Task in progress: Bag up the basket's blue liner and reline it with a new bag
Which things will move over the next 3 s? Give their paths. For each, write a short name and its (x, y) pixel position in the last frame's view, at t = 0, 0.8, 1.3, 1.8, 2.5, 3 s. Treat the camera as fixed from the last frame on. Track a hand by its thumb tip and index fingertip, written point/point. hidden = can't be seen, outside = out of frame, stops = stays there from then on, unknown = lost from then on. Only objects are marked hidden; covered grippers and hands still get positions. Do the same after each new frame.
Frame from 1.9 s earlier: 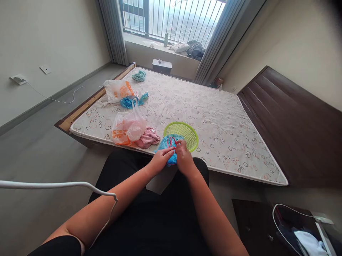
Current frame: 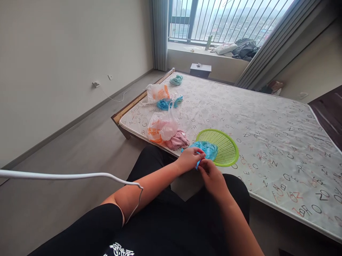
left hand: (205, 155)/(204, 156) (207, 152)/(201, 155) (208, 159)/(203, 160) (203, 168)/(208, 168) (188, 158)/(187, 162) (180, 150)/(179, 154)
right hand: (199, 166)/(199, 165) (200, 164)/(201, 162) (205, 164)/(203, 160) (208, 158)/(200, 160) (258, 157)/(255, 162) (226, 162)/(231, 154)

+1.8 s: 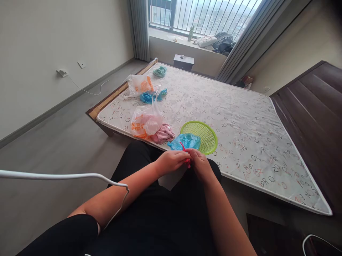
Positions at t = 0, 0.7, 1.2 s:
left hand: (186, 159)/(190, 159) (172, 151)/(172, 155) (164, 144)/(164, 148)
right hand: (191, 150)/(183, 152) (233, 144)/(230, 149) (207, 151)/(211, 144)

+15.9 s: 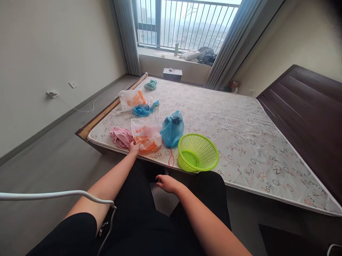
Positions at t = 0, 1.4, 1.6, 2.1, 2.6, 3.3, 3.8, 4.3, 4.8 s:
green plastic basket: (198, 153) (198, 153) (198, 153) (198, 153) (192, 153) (195, 153) (195, 153) (195, 153) (184, 155)
white plastic bag with orange print: (146, 134) (209, 140) (201, 141) (198, 149) (198, 149) (196, 148) (192, 153) (190, 153) (182, 157)
left hand: (141, 142)/(138, 141) (187, 158)/(186, 155) (185, 158)/(184, 155) (186, 165)/(186, 165) (181, 163)/(180, 152) (182, 156)/(180, 153) (173, 159)/(176, 161) (175, 162)/(174, 160) (172, 145)/(167, 142)
right hand: (157, 185)/(155, 180) (215, 164)/(212, 161) (221, 164)/(216, 161) (199, 148)/(196, 135) (197, 165)/(193, 163) (212, 164)/(210, 161) (213, 170)/(209, 170) (212, 160)/(211, 159) (198, 166)/(201, 155)

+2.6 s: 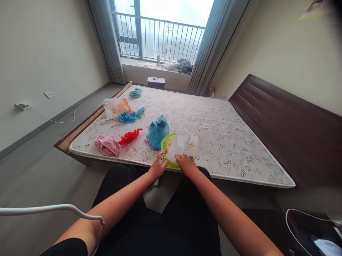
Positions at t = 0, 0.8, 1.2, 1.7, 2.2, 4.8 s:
green plastic basket: (175, 151) (177, 150) (177, 150) (177, 150) (168, 153) (164, 170)
white plastic bag with orange print: (180, 147) (179, 146) (176, 151) (175, 152) (168, 156) (166, 169)
left hand: (167, 161)/(165, 152) (167, 155)/(165, 153) (160, 159)/(163, 161) (162, 162)/(161, 160) (158, 146)/(154, 144) (154, 159)/(152, 157)
right hand: (181, 161)/(177, 160) (193, 158)/(192, 157) (195, 164)/(192, 164) (194, 156)/(193, 155) (182, 162)/(185, 152) (180, 157)/(179, 155)

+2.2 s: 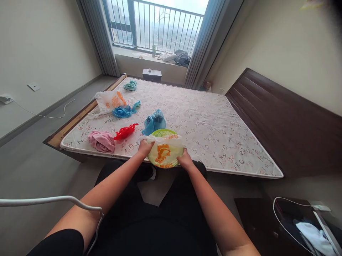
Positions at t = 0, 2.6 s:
green plastic basket: (164, 149) (161, 166)
white plastic bag with orange print: (165, 151) (162, 164)
left hand: (154, 142)/(150, 140) (150, 155)/(149, 153)

